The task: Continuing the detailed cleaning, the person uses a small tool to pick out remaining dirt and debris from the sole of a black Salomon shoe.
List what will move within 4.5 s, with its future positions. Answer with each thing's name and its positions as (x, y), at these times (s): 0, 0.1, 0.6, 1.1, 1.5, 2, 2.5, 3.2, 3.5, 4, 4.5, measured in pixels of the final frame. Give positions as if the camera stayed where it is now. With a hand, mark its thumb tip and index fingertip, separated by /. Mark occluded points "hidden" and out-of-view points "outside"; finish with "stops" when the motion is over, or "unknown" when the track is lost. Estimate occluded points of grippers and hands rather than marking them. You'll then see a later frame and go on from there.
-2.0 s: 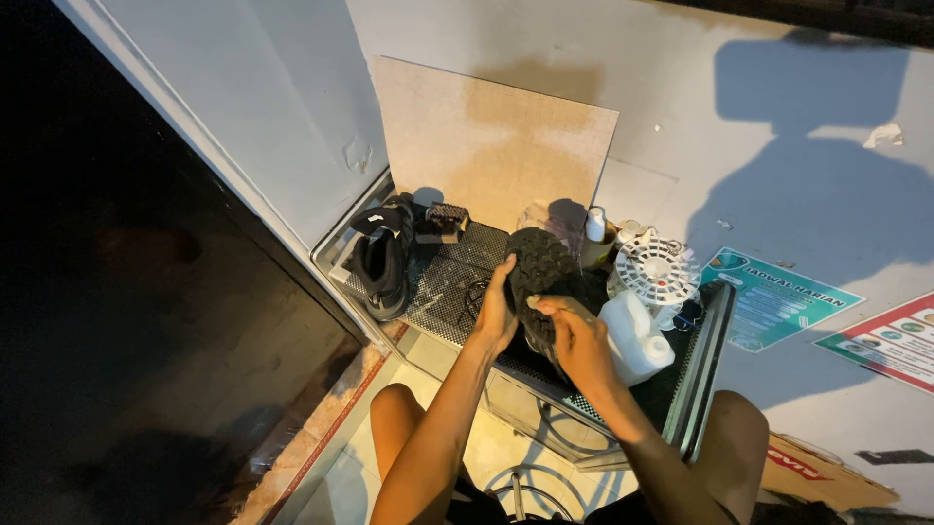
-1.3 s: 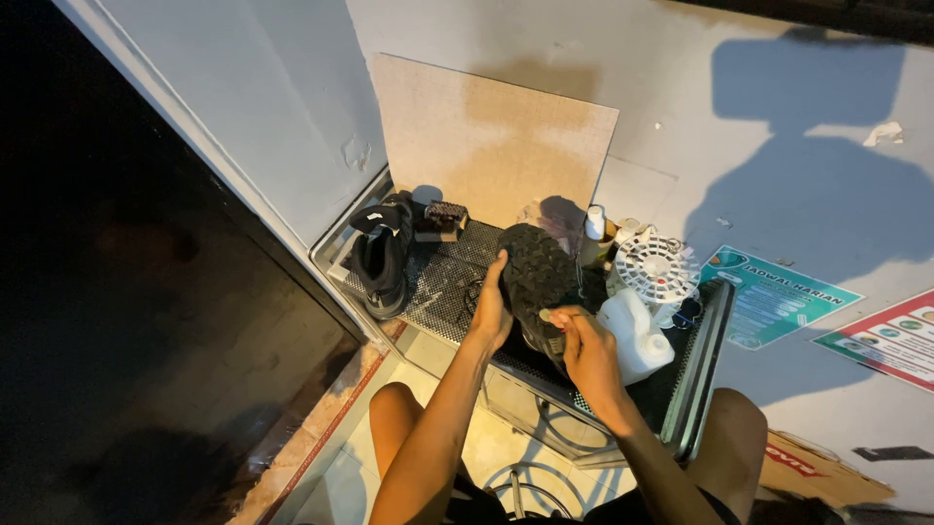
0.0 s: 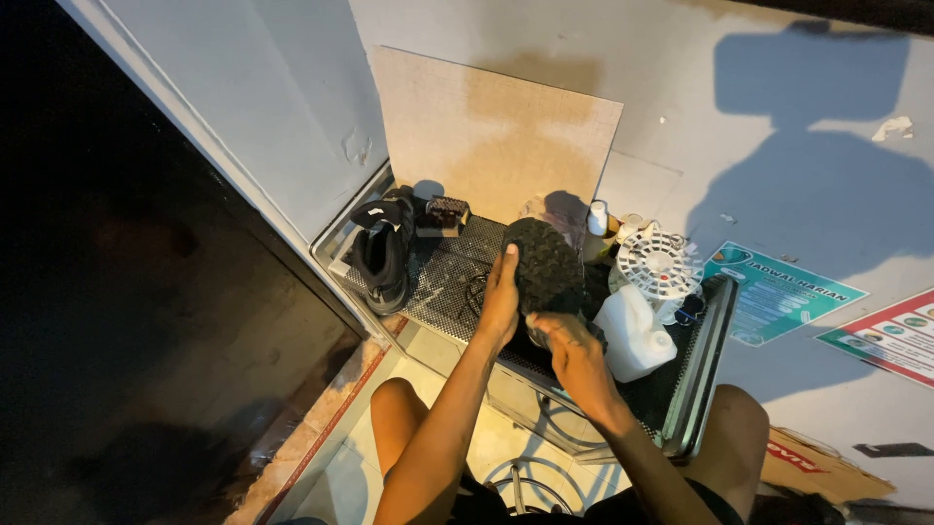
black shoe with treaded sole: (546, 279) (544, 278) (542, 278) (543, 279) (544, 279) (543, 286) (537, 306) (534, 319) (531, 313) (538, 311) (543, 311)
small cleaning brush with pale head: (536, 322) (538, 320) (545, 308) (548, 310) (554, 310) (555, 318) (554, 337) (547, 293) (544, 299) (567, 290) (562, 284)
left hand: (509, 248)/(505, 251) (509, 246)/(501, 255) (510, 246)/(503, 251) (510, 244)/(502, 253) (508, 249)/(499, 256) (506, 251)/(500, 250) (483, 275)/(485, 261) (500, 276)/(498, 261) (502, 273)/(499, 259) (500, 275)/(498, 261) (508, 275)/(502, 261)
right hand: (548, 329)/(533, 324) (554, 327)/(538, 326) (556, 309)/(546, 312) (559, 308)/(550, 312) (566, 307)/(554, 313) (565, 317)/(550, 321) (566, 337)/(554, 336) (556, 323)/(543, 294) (557, 335)/(534, 297) (576, 300)/(571, 280) (571, 299)/(565, 290)

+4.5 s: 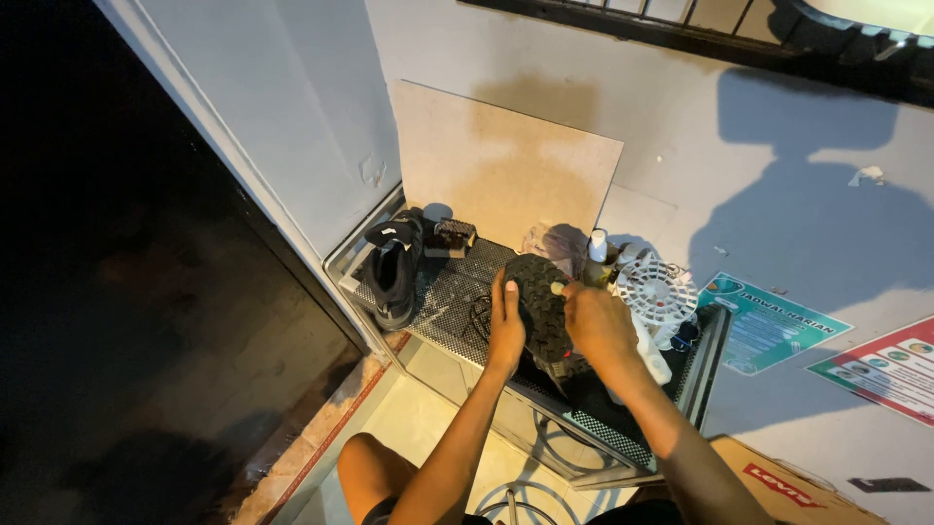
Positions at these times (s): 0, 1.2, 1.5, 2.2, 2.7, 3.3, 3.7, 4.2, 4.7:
small cleaning brush with pale head: (562, 290) (559, 286) (558, 291) (574, 313) (567, 299) stops
left hand: (512, 277)/(506, 266) (511, 278)/(506, 268) (505, 279)/(501, 270) (527, 278)/(506, 265) (521, 275)/(495, 266) (526, 274)/(494, 266) (526, 274)/(496, 266) (533, 280)/(503, 269) (533, 280)/(503, 269)
right hand: (570, 305)/(564, 297) (576, 300)/(562, 290) (571, 303)/(560, 292) (587, 329)/(577, 317) (576, 322)/(566, 303) (577, 319)/(568, 299) (580, 323)/(566, 304) (581, 318)/(566, 297) (578, 306)/(566, 295)

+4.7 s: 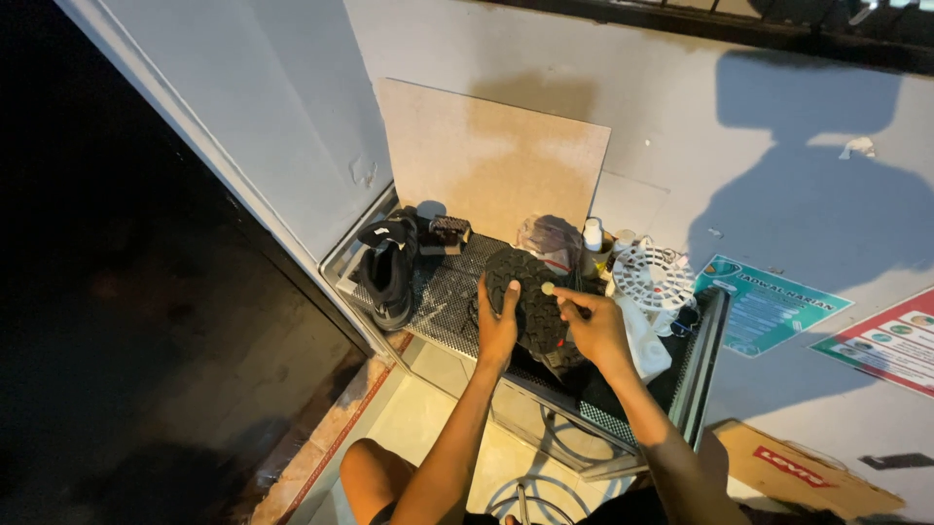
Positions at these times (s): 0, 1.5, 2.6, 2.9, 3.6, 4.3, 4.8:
black shoe with treaded sole: (533, 305) (533, 309) (517, 288) (511, 289) (520, 287) (536, 282) (551, 287)
small cleaning brush with pale head: (555, 292) (543, 294) (558, 310) (571, 307) (603, 306) (576, 314) (685, 328)
left hand: (518, 276)/(489, 267) (521, 280)/(498, 266) (494, 272)/(481, 283) (477, 278)/(480, 277) (493, 270)/(493, 271) (545, 287)/(499, 262) (551, 296)/(509, 267)
right hand: (564, 300)/(553, 290) (561, 308)/(544, 295) (570, 322)/(562, 312) (578, 319)/(571, 313) (607, 321)/(603, 296) (582, 321)/(572, 300) (677, 333)/(682, 314)

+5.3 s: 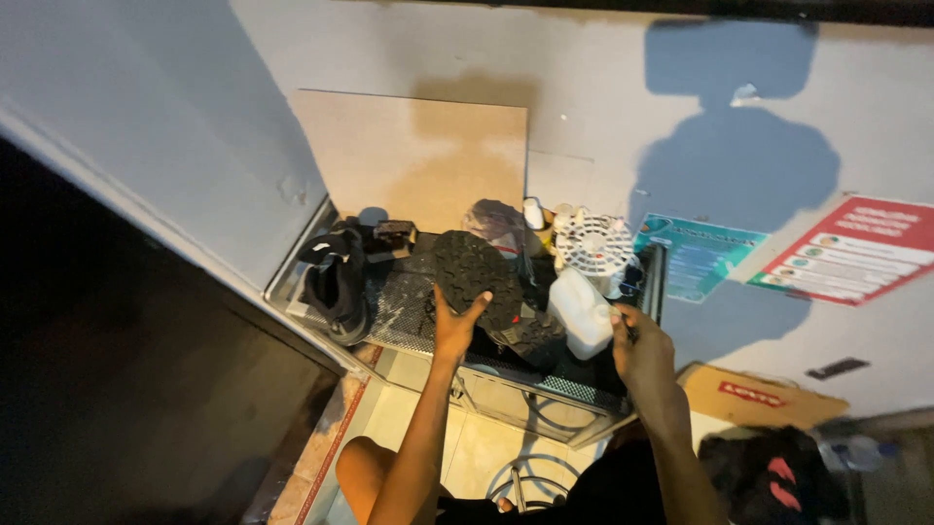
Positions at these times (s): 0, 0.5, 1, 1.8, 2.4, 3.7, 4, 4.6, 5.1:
right hand: (616, 318)/(619, 308) (607, 321)/(602, 306) (612, 320)/(610, 304) (603, 329)/(606, 309) (582, 338)/(617, 300) (620, 319)/(610, 318) (610, 322)/(607, 317) (616, 333)/(606, 311) (589, 337)/(614, 302)

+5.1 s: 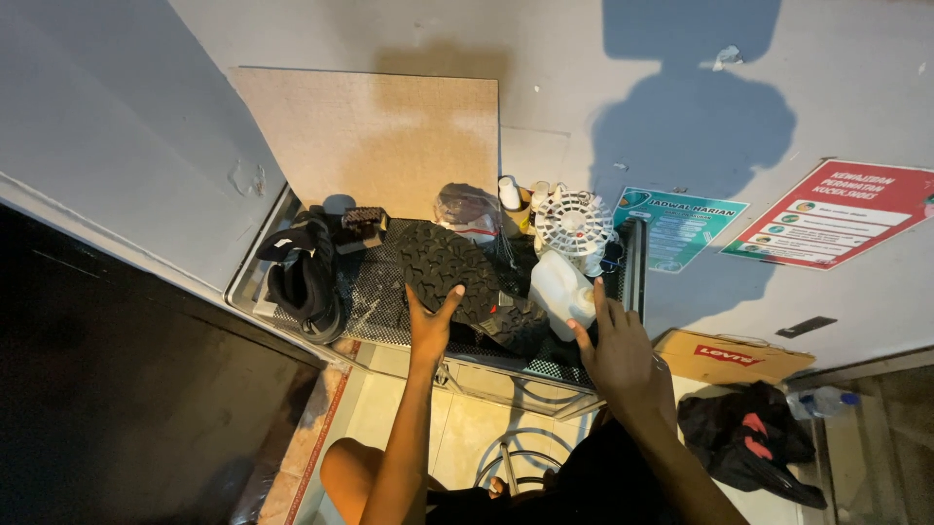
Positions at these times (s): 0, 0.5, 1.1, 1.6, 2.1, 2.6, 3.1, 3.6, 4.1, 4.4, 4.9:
small cleaning brush with pale head: hidden hidden hidden hidden hidden hidden hidden hidden hidden (593, 299) (501, 289)
white plastic jug: (562, 293) (562, 293) (563, 290) (562, 289) (569, 283) (566, 257) (557, 250) (581, 269) (566, 292) stops
right hand: (571, 319)/(596, 282) (566, 325)/(592, 283) (564, 318)/(591, 281) (561, 319)/(590, 283) (575, 297)/(614, 256) (621, 258)/(630, 252) (604, 275)/(576, 284) (591, 292)/(643, 258) (568, 316)/(594, 283) (584, 305)/(592, 284) (499, 291)/(490, 282)

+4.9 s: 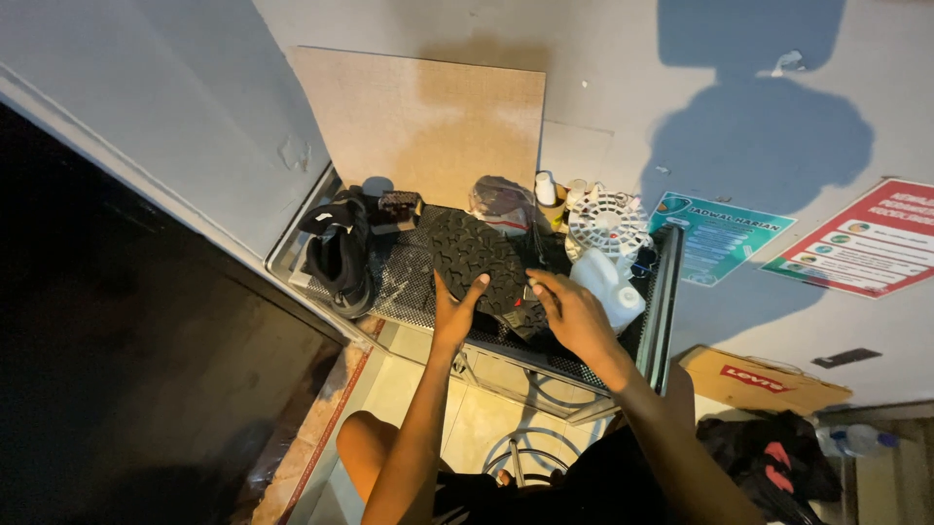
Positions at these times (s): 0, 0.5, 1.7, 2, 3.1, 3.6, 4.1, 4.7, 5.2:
small cleaning brush with pale head: (536, 284) (525, 280) (515, 286) (516, 291) (507, 271) (512, 276) (515, 284) (513, 286) (498, 303)
left hand: (494, 272)/(441, 254) (466, 258)/(425, 263) (468, 251)/(425, 259) (465, 256)/(423, 263) (471, 254)/(428, 257) stops
right hand: (534, 287)/(526, 277) (531, 283)/(527, 284) (519, 295)/(513, 291) (521, 296)/(513, 293) (515, 279)/(508, 273) (516, 281)/(511, 278) (520, 290)/(513, 283) (522, 289)/(515, 282) (503, 308)/(494, 299)

